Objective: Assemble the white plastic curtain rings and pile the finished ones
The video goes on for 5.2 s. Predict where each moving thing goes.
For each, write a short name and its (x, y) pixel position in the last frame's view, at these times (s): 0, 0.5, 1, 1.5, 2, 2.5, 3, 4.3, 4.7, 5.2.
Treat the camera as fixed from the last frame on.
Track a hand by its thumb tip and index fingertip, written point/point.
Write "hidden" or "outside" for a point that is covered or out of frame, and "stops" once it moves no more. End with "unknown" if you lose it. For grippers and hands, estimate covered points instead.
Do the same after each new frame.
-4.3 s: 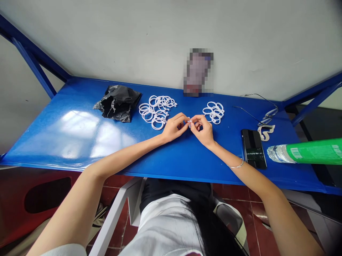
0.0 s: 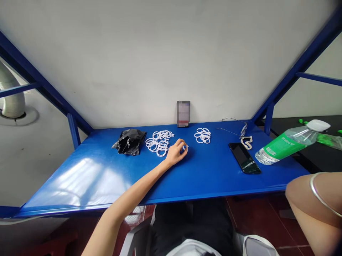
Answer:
white plastic curtain ring: (185, 148) (186, 148) (182, 141) (183, 137) (185, 138) stops
left hand: (186, 148)/(187, 147) (186, 149)/(187, 148) (183, 138)/(182, 139) (184, 135)/(183, 136) (184, 134)/(183, 138) (185, 135)/(184, 138) (186, 137)/(185, 140) (186, 137)/(186, 142) stops

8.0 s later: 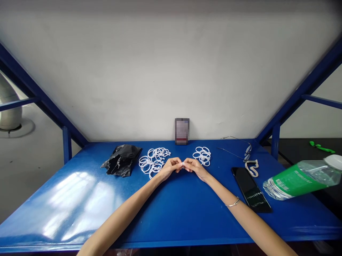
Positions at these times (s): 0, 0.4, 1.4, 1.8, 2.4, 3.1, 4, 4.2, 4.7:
white plastic curtain ring: (182, 164) (183, 164) (183, 163) (183, 164) (183, 166) (184, 166) (183, 164) (186, 158) (186, 157)
right hand: (184, 163)/(184, 167) (183, 163)/(184, 167) (184, 162)/(185, 167) (184, 163)/(185, 168) (185, 162)/(185, 170) (185, 165)/(186, 169) (184, 164)/(185, 167) (185, 159)/(186, 163) (186, 161)/(182, 160)

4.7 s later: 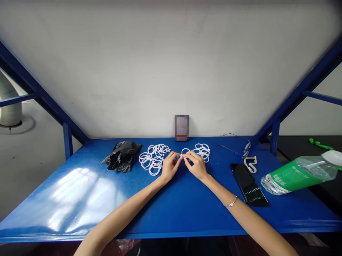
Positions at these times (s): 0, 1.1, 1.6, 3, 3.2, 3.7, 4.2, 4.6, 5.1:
right hand: (186, 158)/(181, 156) (185, 158)/(183, 148) (184, 158)/(181, 150) (186, 159)/(182, 158) stops

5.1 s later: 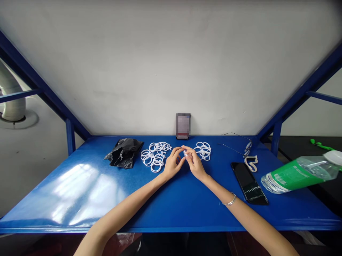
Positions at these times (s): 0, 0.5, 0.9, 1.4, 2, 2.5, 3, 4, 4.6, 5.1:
left hand: (185, 158)/(185, 150) (187, 159)/(185, 150) (186, 157)/(183, 147) (185, 158)/(183, 148) (187, 159)/(184, 149) (186, 158)/(184, 148) (185, 157)/(184, 148) (182, 154)/(182, 156) (185, 155)/(185, 162) (185, 157)/(182, 164)

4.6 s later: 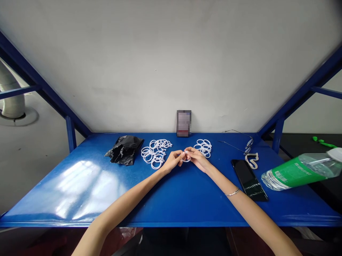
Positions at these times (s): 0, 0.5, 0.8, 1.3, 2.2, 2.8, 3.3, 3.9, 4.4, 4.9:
left hand: (185, 152)/(185, 159) (186, 155)/(182, 162) (186, 156)/(182, 162) (186, 157)/(182, 163) (186, 158)/(181, 164) (186, 159)/(181, 165) (187, 158)/(181, 165) (185, 154)/(182, 161) (185, 152)/(184, 157) (184, 152)/(184, 153)
right hand: (187, 152)/(185, 151) (187, 155)/(185, 154) (186, 156)/(185, 156) (186, 157)/(185, 157) (187, 159)/(189, 158) (187, 159)/(190, 158) (187, 159)/(190, 158) (186, 155)/(186, 155) (186, 153)/(185, 153) (186, 152)/(185, 153)

